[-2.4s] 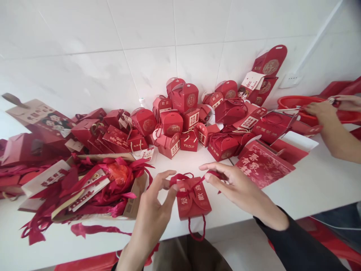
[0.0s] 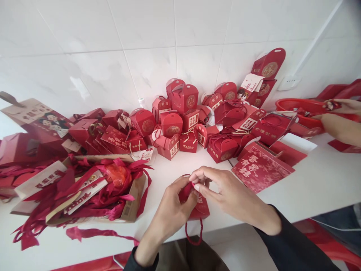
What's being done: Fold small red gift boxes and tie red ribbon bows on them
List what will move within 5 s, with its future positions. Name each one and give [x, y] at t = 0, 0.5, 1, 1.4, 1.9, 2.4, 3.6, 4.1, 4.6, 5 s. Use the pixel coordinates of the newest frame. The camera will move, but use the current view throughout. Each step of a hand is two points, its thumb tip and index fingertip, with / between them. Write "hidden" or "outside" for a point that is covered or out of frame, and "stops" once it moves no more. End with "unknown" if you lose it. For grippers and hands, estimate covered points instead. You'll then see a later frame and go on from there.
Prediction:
small red gift box with cord handles: [197, 205] [194, 204] [190, 206] [190, 205] [190, 203] [189, 203] [186, 200] [185, 199] [187, 201] [189, 200]
left hand: [199, 189]/[205, 182] [192, 180]/[189, 196] [187, 180]/[191, 178] [193, 191]/[195, 184] [189, 186]/[191, 179] [186, 191]/[182, 173] [175, 193]/[180, 185] [173, 192]/[178, 184] [170, 192]/[176, 184] [166, 192]/[171, 186]
right hand: [196, 184]/[190, 183] [194, 179]/[191, 179] [191, 189]/[187, 189] [193, 190]/[195, 189] [190, 185]/[186, 180] [195, 183]/[194, 170] [193, 194]/[190, 198] [197, 197]/[193, 201] [188, 186]/[189, 189] [200, 188]/[200, 191]

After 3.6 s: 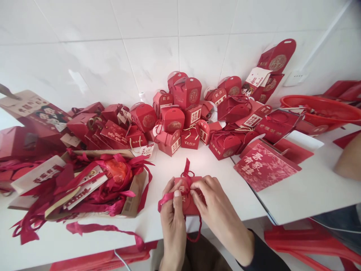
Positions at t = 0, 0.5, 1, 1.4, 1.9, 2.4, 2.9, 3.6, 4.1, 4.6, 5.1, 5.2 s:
small red gift box with cord handles: [188, 197] [187, 196] [188, 198] [190, 198] [192, 199] [196, 202] [195, 199] [195, 203] [195, 203] [195, 203] [195, 201] [200, 203]
red satin ribbon: [184, 185] [184, 187] [185, 185] [187, 192] [189, 184] [188, 188] [193, 182] [191, 183] [191, 182] [188, 184] [189, 181] [193, 183]
left hand: [177, 190]/[181, 182] [174, 189]/[179, 181] [172, 189]/[177, 181] [167, 189]/[172, 182] [175, 171]/[177, 187] [189, 192]/[187, 201] [186, 180]/[187, 185] [195, 183]/[199, 189] [193, 180]/[194, 193] [191, 180]/[192, 194] [184, 180]/[186, 182] [186, 180]/[187, 181]
right hand: [195, 191]/[192, 195] [199, 194]/[194, 199] [190, 183]/[190, 186] [202, 186]/[202, 188] [198, 178]/[197, 168] [188, 178]/[186, 184] [210, 182]/[204, 182] [199, 180]/[190, 178] [197, 180]/[191, 176] [197, 178]/[191, 181] [199, 176]/[195, 180] [201, 176]/[197, 180]

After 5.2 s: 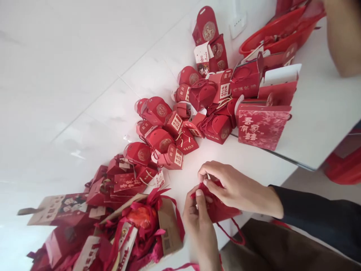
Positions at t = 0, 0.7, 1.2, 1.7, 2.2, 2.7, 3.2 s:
small red gift box with cord handles: [219, 203] [217, 219] [217, 210] [215, 207] [217, 209] [216, 206] [215, 201]
red satin ribbon: [203, 188] [203, 200] [205, 194] [203, 194] [204, 198] [209, 195] [212, 196]
left hand: [196, 190]/[200, 187] [201, 194]/[208, 189] [204, 199]/[204, 189] [203, 201]/[206, 195] [205, 203]/[206, 199] [205, 206]/[208, 208] [204, 215]/[214, 223]
right hand: [204, 179]/[202, 185] [216, 197]/[210, 202] [208, 189]/[202, 182] [204, 192]/[199, 188] [204, 195]/[204, 200] [207, 183]/[213, 185] [210, 175]/[219, 179]

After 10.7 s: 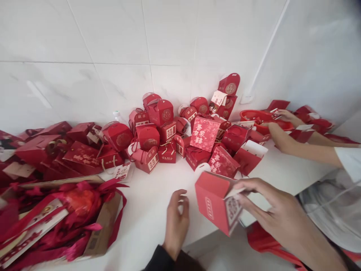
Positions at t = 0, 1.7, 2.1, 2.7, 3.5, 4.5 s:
small red gift box with cream side panel: [218, 202] [164, 197] [164, 197] [164, 213] [160, 208] [160, 208]
red satin ribbon: hidden hidden [222, 232] [185, 228] [185, 214] [188, 210]
left hand: [187, 198]/[188, 193] [127, 235]/[132, 227] [144, 200]/[140, 188] [161, 214]/[159, 196] [158, 207]/[160, 196] [158, 199]/[163, 195]

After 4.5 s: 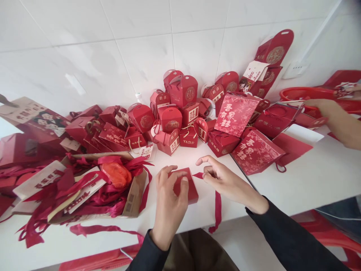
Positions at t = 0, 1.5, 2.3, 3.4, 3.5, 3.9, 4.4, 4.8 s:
small red gift box with cream side panel: [185, 187] [183, 190] [179, 193] [187, 199] [187, 198] [190, 198] [193, 198] [196, 201]
red satin ribbon: [217, 193] [198, 186] [186, 190] [192, 193] [192, 193] [196, 191] [192, 189] [194, 186]
left hand: [183, 178]/[187, 175] [177, 174]/[179, 178] [167, 189]/[159, 180] [162, 209]/[167, 200] [165, 205]/[164, 191] [163, 189]/[169, 190] [175, 189]/[180, 197] [184, 181]/[190, 191]
right hand: [201, 175]/[197, 168] [188, 170]/[182, 162] [172, 180]/[173, 184] [199, 200]/[186, 182] [201, 205]/[193, 177] [211, 192]/[209, 197] [204, 184]/[201, 177] [202, 182]/[198, 176]

